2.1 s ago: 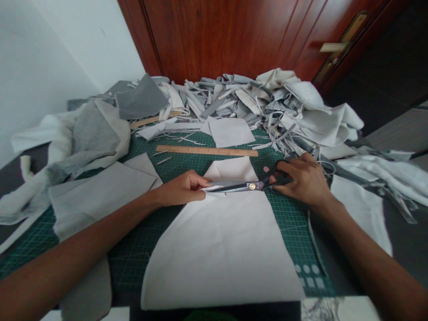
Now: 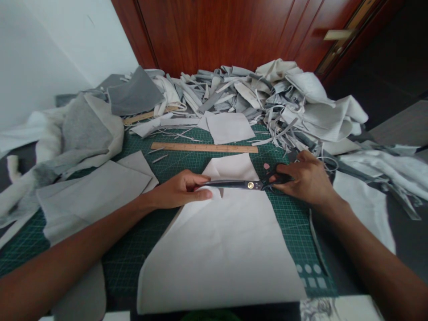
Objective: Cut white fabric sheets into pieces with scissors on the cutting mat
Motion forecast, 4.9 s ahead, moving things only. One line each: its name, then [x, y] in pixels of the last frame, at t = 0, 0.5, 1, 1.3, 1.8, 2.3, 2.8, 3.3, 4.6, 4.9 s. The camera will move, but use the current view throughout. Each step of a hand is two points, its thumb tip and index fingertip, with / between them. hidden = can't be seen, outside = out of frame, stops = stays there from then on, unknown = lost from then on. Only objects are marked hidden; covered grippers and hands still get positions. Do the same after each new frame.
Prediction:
black tailor scissors: [251, 185] [255, 177] [252, 184] [252, 185] [255, 187] [255, 188] [250, 189] [248, 190] [254, 187] [253, 187]
left hand: [214, 197]/[211, 201] [219, 191]/[214, 202] [217, 190]/[218, 197] [216, 193]/[218, 198] [218, 196]/[221, 196] [217, 198]/[221, 197] [216, 197]/[221, 196] [215, 195]/[217, 198] [217, 193]/[219, 195] [217, 195]/[221, 194]
right hand: [270, 176]/[278, 179] [272, 179]/[281, 181] [271, 181]/[279, 182] [271, 178]/[277, 178] [273, 179]/[282, 181] [273, 179]/[282, 182] [268, 181]/[276, 183] [267, 185]/[276, 187] [274, 181]/[282, 183] [272, 181]/[281, 184]

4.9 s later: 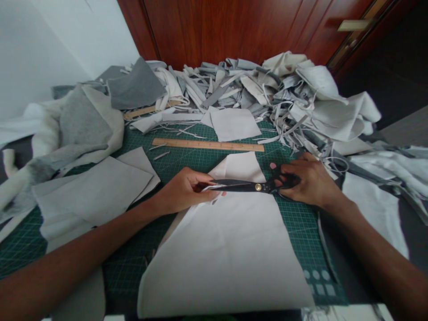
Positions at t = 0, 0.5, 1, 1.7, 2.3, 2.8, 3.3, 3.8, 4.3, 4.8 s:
black tailor scissors: [258, 187] [254, 188] [255, 187] [251, 180] [260, 185] [257, 187] [258, 190] [256, 191] [253, 190] [251, 189]
left hand: [221, 196]/[225, 195] [222, 197]/[224, 196] [223, 195]/[224, 195] [219, 189]/[223, 193] [224, 194]/[227, 175] [224, 197]/[226, 172] [225, 198]/[228, 176] stops
right hand: [278, 181]/[287, 184] [276, 179]/[282, 182] [277, 179]/[285, 185] [270, 183]/[281, 186] [280, 187]/[284, 184] [280, 188]/[285, 188] [280, 188]/[284, 189] [279, 190]/[284, 192] [274, 187]/[283, 190] [272, 186]/[281, 190]

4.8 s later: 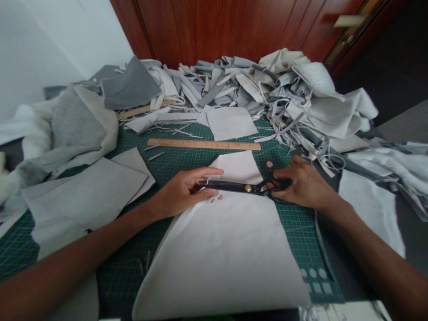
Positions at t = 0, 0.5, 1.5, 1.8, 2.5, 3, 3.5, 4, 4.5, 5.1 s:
black tailor scissors: [248, 188] [255, 183] [248, 187] [246, 187] [246, 185] [254, 184] [247, 186] [245, 189] [253, 177] [246, 189]
left hand: [219, 194]/[223, 175] [220, 190]/[213, 156] [218, 194]/[217, 161] [218, 193]/[217, 163] [218, 190]/[220, 168] [218, 193]/[219, 193] [219, 196]/[222, 184] [218, 197]/[219, 168] [218, 193]/[221, 187] [218, 199]/[219, 164]

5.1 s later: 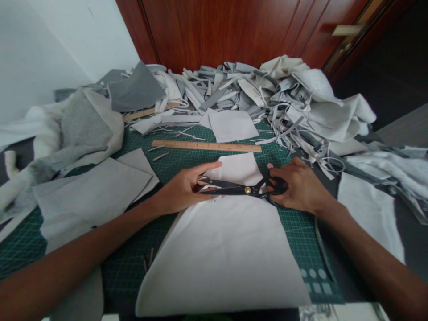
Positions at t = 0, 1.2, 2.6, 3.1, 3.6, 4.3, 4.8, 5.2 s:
black tailor scissors: [247, 190] [263, 185] [267, 185] [267, 178] [265, 174] [268, 165] [257, 171] [253, 173]
large white fabric sheet: [223, 245] [224, 244] [225, 244] [226, 242] [203, 238] [170, 232] stops
left hand: [220, 198]/[221, 165] [219, 192]/[218, 162] [218, 193]/[221, 162] [202, 216]/[214, 172] unknown
right hand: [270, 187]/[273, 185] [284, 180]/[293, 183] [286, 185]/[297, 187] [289, 179]/[299, 182] [290, 178]/[298, 182] [287, 178]/[296, 179] [277, 180]/[284, 181] [270, 183]/[278, 186]

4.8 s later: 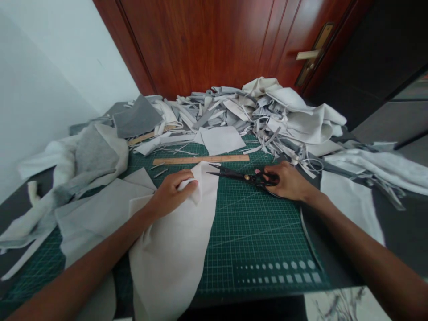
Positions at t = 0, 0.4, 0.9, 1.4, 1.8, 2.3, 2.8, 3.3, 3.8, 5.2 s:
black tailor scissors: [247, 177] [244, 180] [239, 191] [234, 194] [232, 194] [233, 194] [232, 194] [242, 180] [235, 196] [234, 194]
left hand: [198, 181]/[195, 189] [196, 181]/[195, 183] [199, 184]/[199, 187] [202, 191]/[205, 191] [202, 192]/[203, 194] [202, 191]/[203, 194] [204, 190]/[199, 198] [203, 187]/[207, 196] [201, 193]/[205, 196] [200, 190]/[205, 191]
right hand: [265, 184]/[271, 184] [259, 187]/[266, 189] [256, 196]/[259, 193] [254, 199]/[258, 196] [252, 199]/[258, 199] [249, 196]/[259, 200] [248, 195]/[261, 201] [252, 192]/[262, 198] [255, 199]/[259, 197] [251, 195]/[260, 198]

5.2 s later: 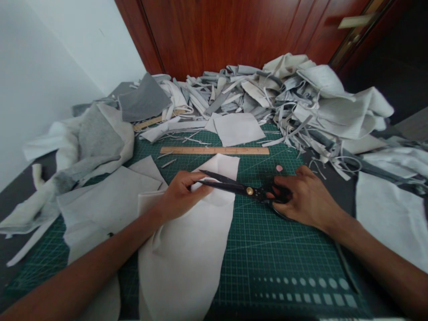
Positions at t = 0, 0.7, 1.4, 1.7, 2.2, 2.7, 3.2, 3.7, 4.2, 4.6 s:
left hand: [214, 185]/[219, 186] [214, 184]/[213, 191] [214, 185]/[205, 197] [214, 182]/[214, 193] [216, 185]/[218, 188] [212, 187]/[220, 187] [213, 186]/[215, 190] [214, 185]/[213, 189] [214, 185]/[211, 191] [215, 184]/[208, 194]

